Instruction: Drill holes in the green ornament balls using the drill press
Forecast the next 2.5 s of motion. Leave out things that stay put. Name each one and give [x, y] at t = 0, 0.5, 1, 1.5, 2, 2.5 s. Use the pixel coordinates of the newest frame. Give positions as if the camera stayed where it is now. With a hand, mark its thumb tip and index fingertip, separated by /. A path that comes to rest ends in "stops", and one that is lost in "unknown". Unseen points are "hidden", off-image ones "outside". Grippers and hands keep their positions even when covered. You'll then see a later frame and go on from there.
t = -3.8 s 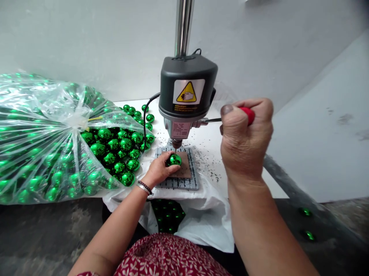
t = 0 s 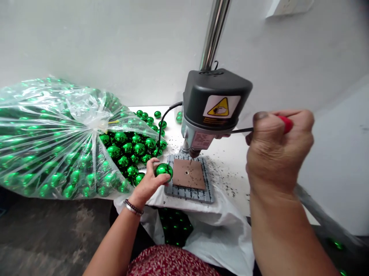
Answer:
green ornament ball: [164, 172] [177, 168] [185, 169] [183, 164] [185, 166] [189, 168]
left hand: [168, 173]/[160, 161] [181, 172]/[176, 162] [186, 176]/[185, 162] [187, 166]/[182, 158] [189, 173]/[185, 160] [193, 178]/[189, 161]

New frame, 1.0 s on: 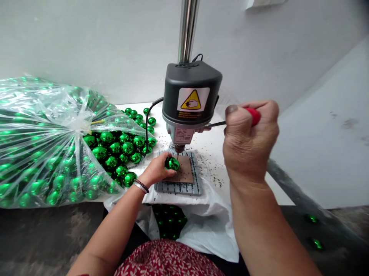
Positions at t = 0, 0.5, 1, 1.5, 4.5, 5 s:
green ornament ball: [130, 179] [130, 179] [130, 179] [130, 179] [169, 160] [175, 162]
left hand: [175, 172]/[173, 158] [175, 162]/[171, 154] [177, 168]/[174, 156] [181, 173]/[178, 157] [173, 163]/[169, 152] [178, 169]/[175, 154]

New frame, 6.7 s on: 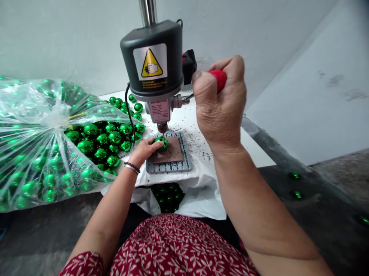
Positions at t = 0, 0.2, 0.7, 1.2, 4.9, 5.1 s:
drill press lever with red knob: [217, 80] [216, 80] [218, 84] [219, 98] hidden [218, 79]
left hand: [163, 143]/[162, 141] [166, 146]/[162, 139] [170, 151]/[167, 139] [171, 152]/[167, 140] [160, 147]/[157, 139] [163, 147]/[160, 139]
right hand: [198, 66]/[206, 80] [195, 71]/[206, 80] [198, 78]/[205, 85] [198, 93]/[205, 98] unknown

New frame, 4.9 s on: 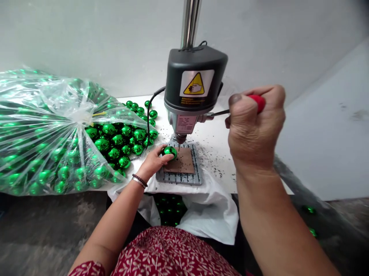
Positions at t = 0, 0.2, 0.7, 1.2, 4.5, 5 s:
drill press lever with red knob: hidden [256, 103] [256, 105] [255, 112] hidden [256, 98]
green ornament ball: [170, 153] [173, 153] [179, 157] [179, 156] hidden hidden
green ornament ball: hidden hidden hidden hidden [164, 152] [173, 152]
left hand: [173, 156]/[171, 147] [176, 156]/[173, 147] [181, 163]/[178, 148] [182, 164]/[179, 148] [165, 152]/[163, 144] [177, 159]/[172, 146]

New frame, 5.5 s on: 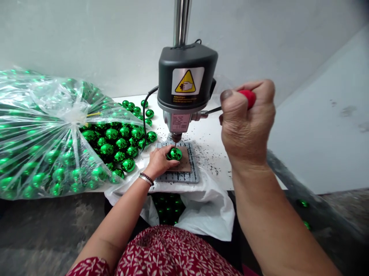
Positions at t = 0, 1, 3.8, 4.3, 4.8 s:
drill press lever with red knob: [247, 98] [232, 142] hidden hidden [244, 112]
green ornament ball: [129, 165] [129, 165] [169, 151] [175, 155] [175, 154]
left hand: [177, 162]/[174, 146] [178, 163]/[175, 148] [174, 154]/[170, 145] [177, 161]/[174, 149] [178, 160]/[174, 150]
right hand: [227, 92]/[230, 98] [217, 133]/[222, 134] unknown

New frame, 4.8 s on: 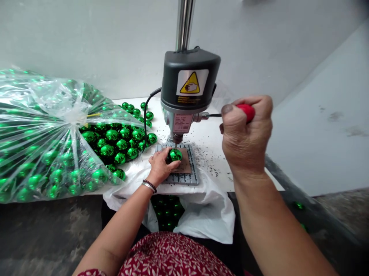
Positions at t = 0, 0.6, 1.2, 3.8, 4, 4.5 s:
drill press lever with red knob: [246, 113] [241, 127] [231, 142] hidden [246, 103] [246, 103]
green ornament ball: hidden hidden hidden [157, 156] [164, 155] [168, 154]
left hand: [178, 162]/[174, 152] [178, 162]/[174, 152] [179, 162]/[174, 152] [163, 157]/[159, 150] [168, 157]/[164, 149] [172, 158]/[168, 147]
right hand: [225, 109]/[229, 110] [225, 117]/[228, 121] [216, 137]/[221, 138] unknown

